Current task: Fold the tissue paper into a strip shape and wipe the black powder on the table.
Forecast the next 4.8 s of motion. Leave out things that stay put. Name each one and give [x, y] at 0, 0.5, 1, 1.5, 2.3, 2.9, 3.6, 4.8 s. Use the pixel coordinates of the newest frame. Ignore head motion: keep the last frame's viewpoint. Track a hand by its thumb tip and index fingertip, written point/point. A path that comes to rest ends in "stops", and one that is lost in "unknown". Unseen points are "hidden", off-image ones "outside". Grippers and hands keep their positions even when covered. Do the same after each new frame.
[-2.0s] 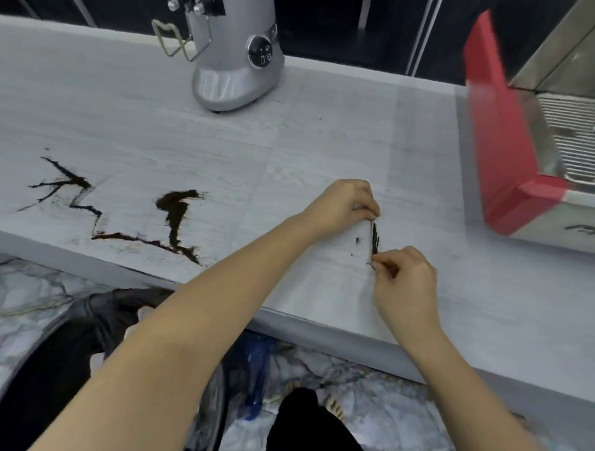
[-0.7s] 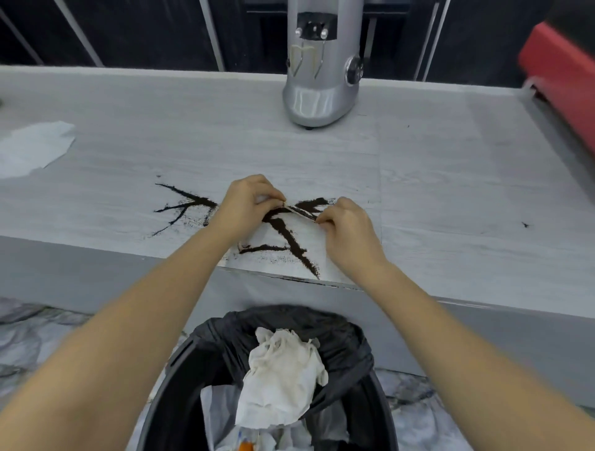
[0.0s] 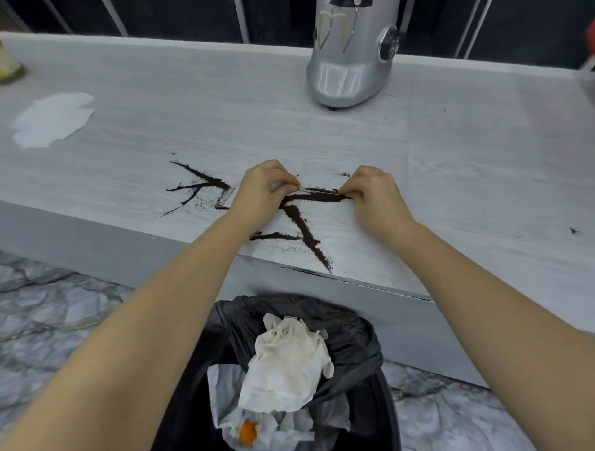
powder-stained folded tissue: [320, 190] [291, 267] [242, 202] [183, 147] [216, 190] [283, 316] [287, 334] hidden
left hand: [293, 186]/[297, 185] [261, 261]/[267, 259] [212, 203]/[217, 199] [157, 147]/[161, 145] [189, 197]/[196, 194] [252, 312]/[258, 306] [271, 355]/[278, 338] outside/[198, 421]
right hand: [357, 191]/[341, 193] [344, 279]/[321, 273] [280, 201]/[267, 202] [210, 143]/[200, 147] [249, 180]/[237, 184] [332, 325]/[310, 320] [306, 357]/[298, 362] outside/[250, 437]

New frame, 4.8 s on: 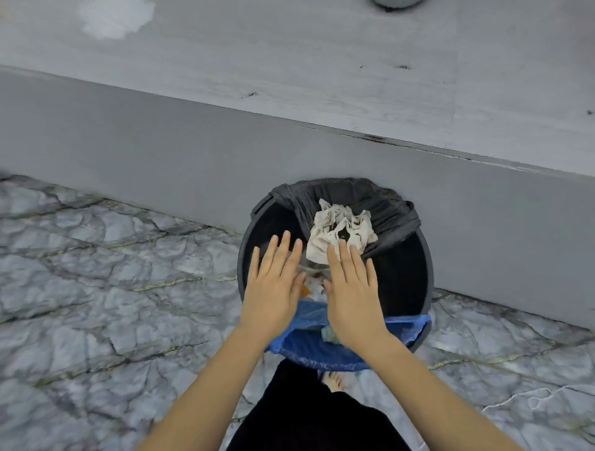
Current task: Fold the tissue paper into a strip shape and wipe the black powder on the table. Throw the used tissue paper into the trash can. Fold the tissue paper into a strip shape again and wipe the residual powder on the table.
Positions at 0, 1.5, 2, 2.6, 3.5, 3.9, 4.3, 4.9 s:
white tissue sheet: hidden hidden [110, 3] outside outside outside [247, 13] outside
left hand: [300, 270]/[295, 240] [39, 23]/[55, 23] [94, 6]/[102, 5] [97, 11]/outside outside outside [231, 10]/outside outside
right hand: [329, 281]/[335, 248] [77, 25]/[84, 17] [110, 5]/[125, 6] outside outside outside [266, 21]/[269, 9] outside

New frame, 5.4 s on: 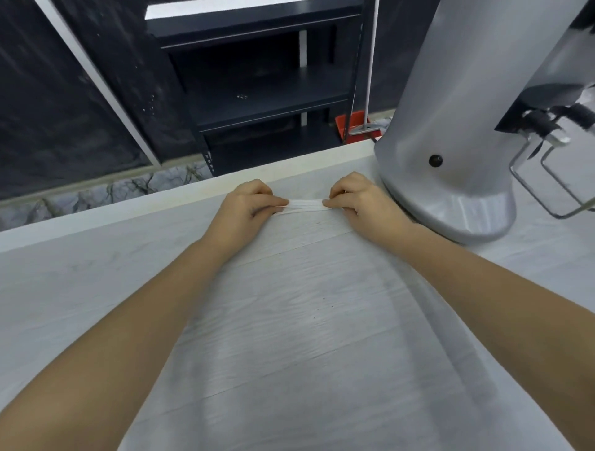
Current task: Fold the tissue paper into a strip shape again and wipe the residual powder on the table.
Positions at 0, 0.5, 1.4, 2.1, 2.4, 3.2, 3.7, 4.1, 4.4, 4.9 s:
white tissue sheet: [305, 205] [306, 266] [290, 213] [288, 270] [303, 355] [287, 378] outside outside outside outside
left hand: [275, 207]/[284, 201] [265, 275]/[284, 261] [259, 216]/[266, 210] [255, 274]/[260, 263] [264, 362]/[273, 356] [244, 387]/[253, 381] outside outside outside outside
right hand: [343, 205]/[329, 204] [348, 272]/[330, 265] [326, 205]/[315, 207] [327, 266]/[317, 264] [354, 350]/[335, 349] [337, 368]/[322, 368] outside outside outside outside

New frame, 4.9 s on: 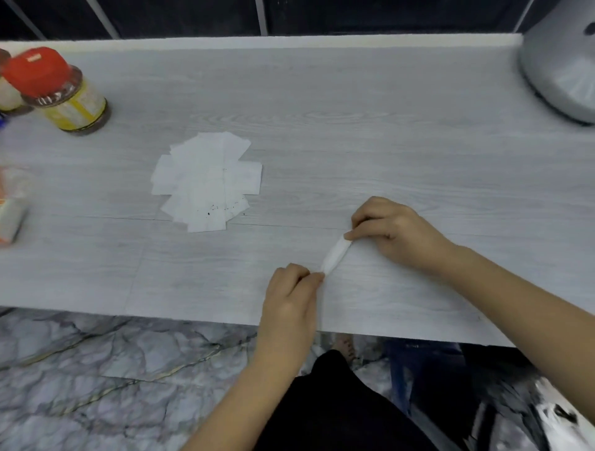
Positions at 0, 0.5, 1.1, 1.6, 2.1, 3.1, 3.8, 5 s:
white tissue sheet: [336, 255] [295, 261] [418, 276] [564, 297] outside outside outside [581, 133]
left hand: [310, 285]/[317, 272] [266, 279]/[273, 272] [408, 316]/[420, 305] [541, 329]/[556, 323] outside outside outside [547, 123]/[555, 126]
right hand: [359, 227]/[347, 234] [332, 240]/[317, 246] [425, 244]/[415, 254] [590, 271]/[570, 274] outside outside outside outside

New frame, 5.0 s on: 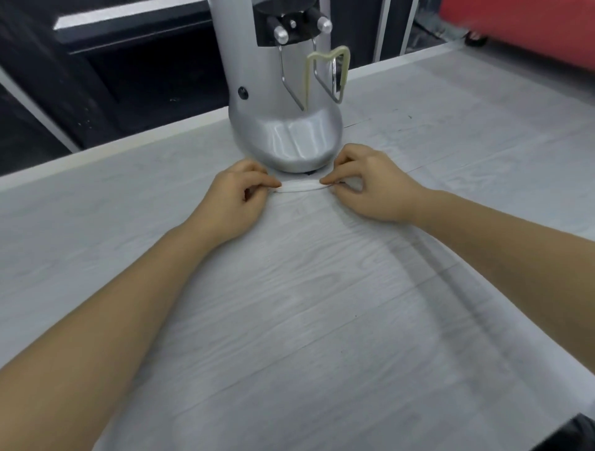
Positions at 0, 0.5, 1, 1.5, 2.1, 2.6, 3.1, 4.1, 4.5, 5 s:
white tissue sheet: [300, 185] [304, 188] [311, 245] [285, 189] [406, 402] [408, 348] [389, 305] [324, 304] [309, 308] [417, 450]
left hand: [265, 188]/[277, 186] [285, 186]/[285, 184] [286, 245]/[288, 245] [265, 184]/[265, 183] [372, 410]/[380, 412] [372, 355]/[376, 356] [359, 306]/[362, 306] [295, 307]/[299, 308] [278, 317]/[282, 317] outside
right hand: [333, 185]/[324, 182] [326, 188]/[321, 186] [345, 243]/[336, 244] [315, 190]/[304, 191] [447, 385]/[436, 394] [450, 332]/[443, 340] [423, 297]/[416, 301] [358, 294]/[350, 299] [342, 296]/[335, 299] [444, 412]/[442, 429]

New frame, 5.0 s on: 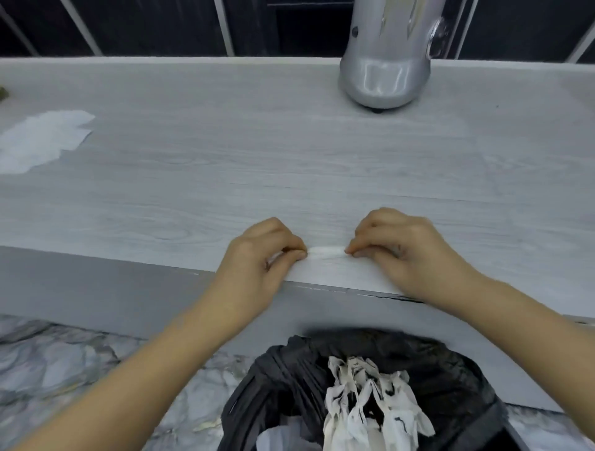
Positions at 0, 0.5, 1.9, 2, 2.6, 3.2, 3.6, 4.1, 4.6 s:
white tissue sheet: [326, 252] [317, 213] [443, 234] [464, 209] [516, 187] [431, 297] outside outside outside
left hand: [297, 252]/[304, 256] [294, 213]/[298, 214] [412, 228]/[416, 230] [437, 203]/[439, 205] [492, 180]/[492, 181] [418, 288]/[414, 290] [580, 187]/[582, 189] outside [587, 209]/[594, 210]
right hand: [359, 251]/[350, 252] [349, 212]/[340, 214] [481, 240]/[472, 240] [502, 211]/[492, 210] [552, 190]/[542, 190] [485, 324]/[462, 320] outside outside outside

